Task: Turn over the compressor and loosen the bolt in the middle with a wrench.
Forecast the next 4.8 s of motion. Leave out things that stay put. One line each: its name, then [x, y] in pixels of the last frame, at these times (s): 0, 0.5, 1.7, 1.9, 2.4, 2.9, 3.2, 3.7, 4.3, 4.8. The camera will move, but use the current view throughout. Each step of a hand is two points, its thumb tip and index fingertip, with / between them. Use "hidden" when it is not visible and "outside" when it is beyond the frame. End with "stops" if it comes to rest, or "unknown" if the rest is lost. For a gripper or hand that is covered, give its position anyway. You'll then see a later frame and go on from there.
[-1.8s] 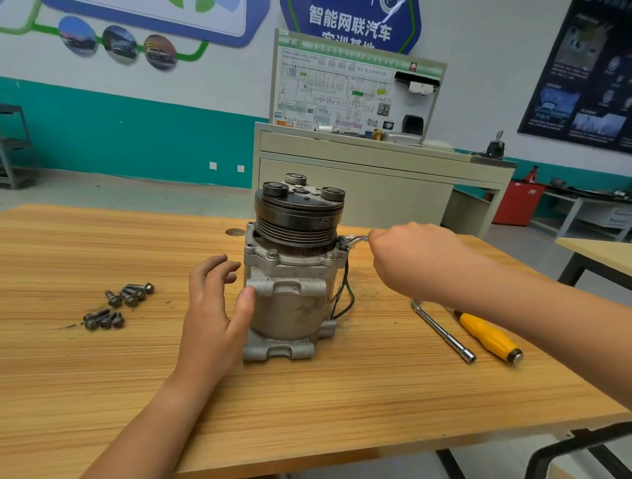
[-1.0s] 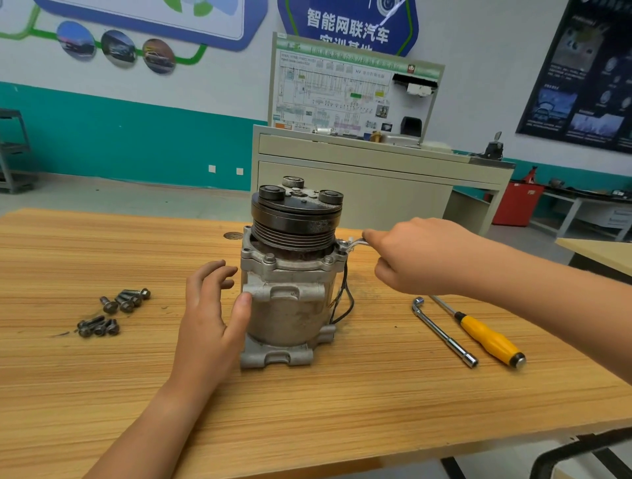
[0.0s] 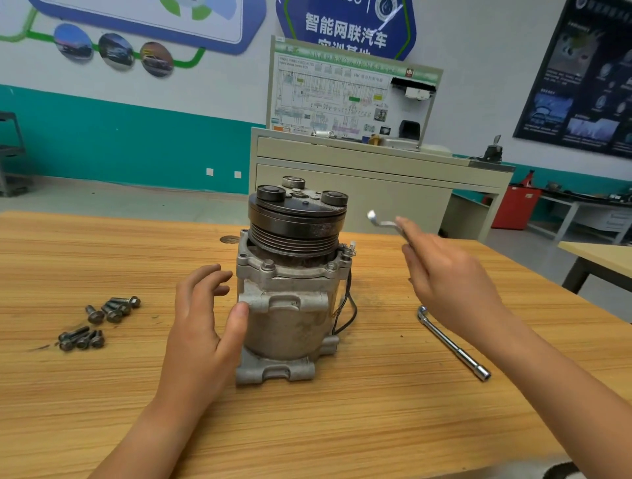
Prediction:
silver offset ring wrench: [392, 225] [368, 250] [383, 252] [379, 252] [375, 236] [400, 190] [397, 261] [372, 248] [366, 235] [397, 196]
right hand: [400, 251]/[392, 219] [400, 263]/[369, 225] [397, 260]/[382, 237] [395, 263]/[385, 251] [400, 229]/[375, 221] [383, 198]/[381, 178] [394, 268]/[381, 262] [401, 259]/[386, 247] [393, 231]/[380, 227] [392, 215]/[388, 186]

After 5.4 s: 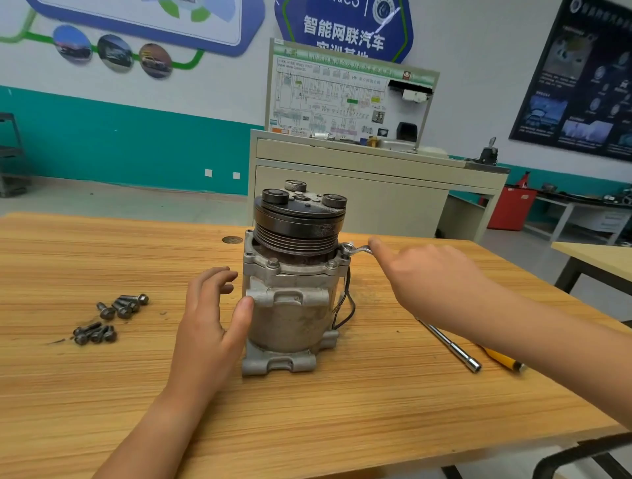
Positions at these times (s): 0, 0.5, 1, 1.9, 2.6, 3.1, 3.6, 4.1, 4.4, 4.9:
silver offset ring wrench: [366, 249] [375, 251] [379, 250] [357, 235] [377, 252] [368, 246] [359, 232] [395, 212] [379, 251] [367, 244]
right hand: [399, 261]/[364, 221] [385, 256]/[374, 238] [377, 260]/[402, 262] [368, 243]/[357, 229] [401, 261]/[374, 232] [380, 252]/[368, 235] [385, 233]/[370, 226] [398, 226]/[398, 219] [395, 259]/[379, 246] [374, 252]/[376, 242]

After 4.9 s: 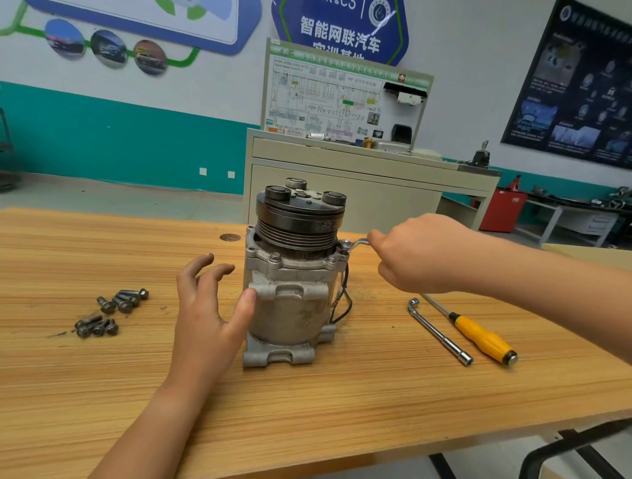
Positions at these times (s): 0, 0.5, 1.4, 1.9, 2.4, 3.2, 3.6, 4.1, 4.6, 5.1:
silver offset ring wrench: [364, 241] [346, 228] [367, 244] [367, 239] [345, 231] [367, 243] [367, 240] [343, 229] [382, 242] [365, 244]
right hand: [372, 248]/[373, 239] [365, 228]/[345, 218] [381, 248]/[380, 246] [396, 236]/[365, 221] [349, 218]/[335, 216] [398, 256]/[369, 229] [400, 241]/[365, 218] [358, 226]/[339, 221] [386, 250]/[374, 239] [388, 256]/[367, 222]

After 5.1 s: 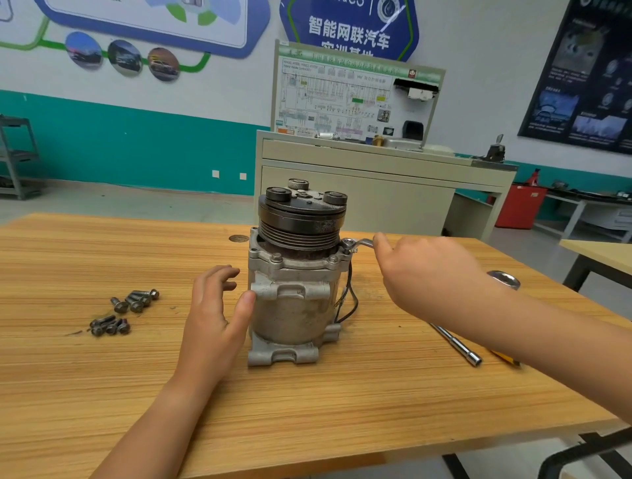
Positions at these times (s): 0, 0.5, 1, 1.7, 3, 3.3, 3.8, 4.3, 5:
silver offset ring wrench: [368, 243] [362, 229] [400, 205] [369, 240] [390, 210] [380, 245] [368, 240] [361, 223] [388, 240]
left hand: [248, 293]/[242, 265] [249, 293]/[239, 262] [250, 292]/[247, 270] [248, 292]/[248, 274] [248, 292]/[251, 285] [248, 293]/[254, 296] [250, 292]/[256, 301] [249, 296]/[252, 310] [247, 297]/[252, 308]
right hand: [391, 255]/[370, 221] [394, 234]/[374, 223] [396, 223]/[392, 215] [372, 248]/[385, 246] [396, 228]/[390, 220] [399, 251]/[374, 226] [407, 249]/[376, 223] [390, 215]/[372, 211] [409, 249]/[407, 254]

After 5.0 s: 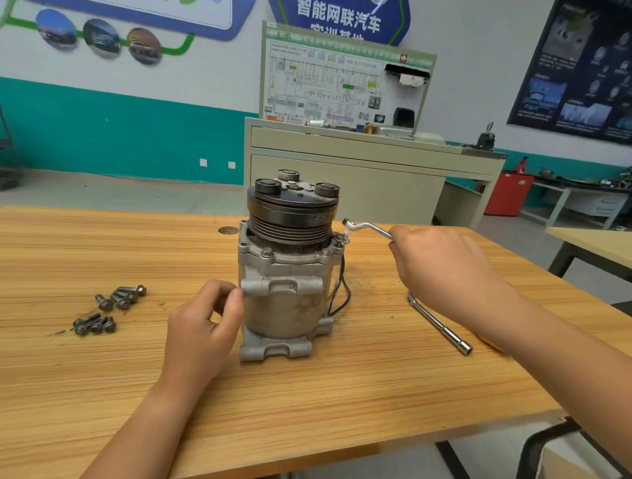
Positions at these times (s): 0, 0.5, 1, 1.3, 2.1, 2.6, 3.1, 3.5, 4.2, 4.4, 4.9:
silver offset ring wrench: [381, 232] [361, 240] [380, 231] [363, 233] [362, 222] [384, 184] [368, 233] [366, 234] [343, 218] [364, 205] [372, 235]
right hand: [402, 241]/[400, 246] [393, 248]/[384, 255] [409, 239]/[406, 247] [395, 242]/[390, 249] [386, 218]/[367, 213] [368, 194]/[363, 166] [391, 234]/[373, 227] [380, 246]/[376, 231] [358, 213]/[339, 206] [371, 201]/[358, 180] [396, 247]/[380, 241]

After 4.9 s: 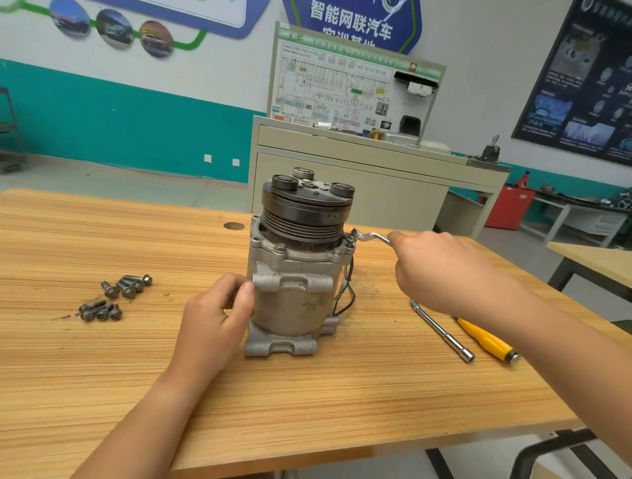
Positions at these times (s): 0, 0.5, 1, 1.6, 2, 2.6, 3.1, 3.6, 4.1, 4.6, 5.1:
silver offset ring wrench: [383, 238] [371, 234] [375, 231] [382, 194] [391, 232] [377, 231] [354, 219] [395, 240] [373, 234] [376, 234] [352, 224]
left hand: [249, 286]/[256, 300] [249, 288]/[256, 305] [248, 288]/[255, 305] [257, 295]/[256, 317] [259, 293]/[257, 284] [261, 295]/[256, 269] [263, 299]/[270, 260] stops
right hand: [407, 251]/[391, 245] [407, 240]/[391, 234] [393, 235]/[372, 219] [378, 198]/[378, 191] [399, 238]/[391, 227] [402, 224]/[368, 208] [364, 207]/[352, 206] [399, 242]/[386, 240] [405, 247]/[381, 210] [405, 239]/[389, 223] [367, 218]/[350, 209]

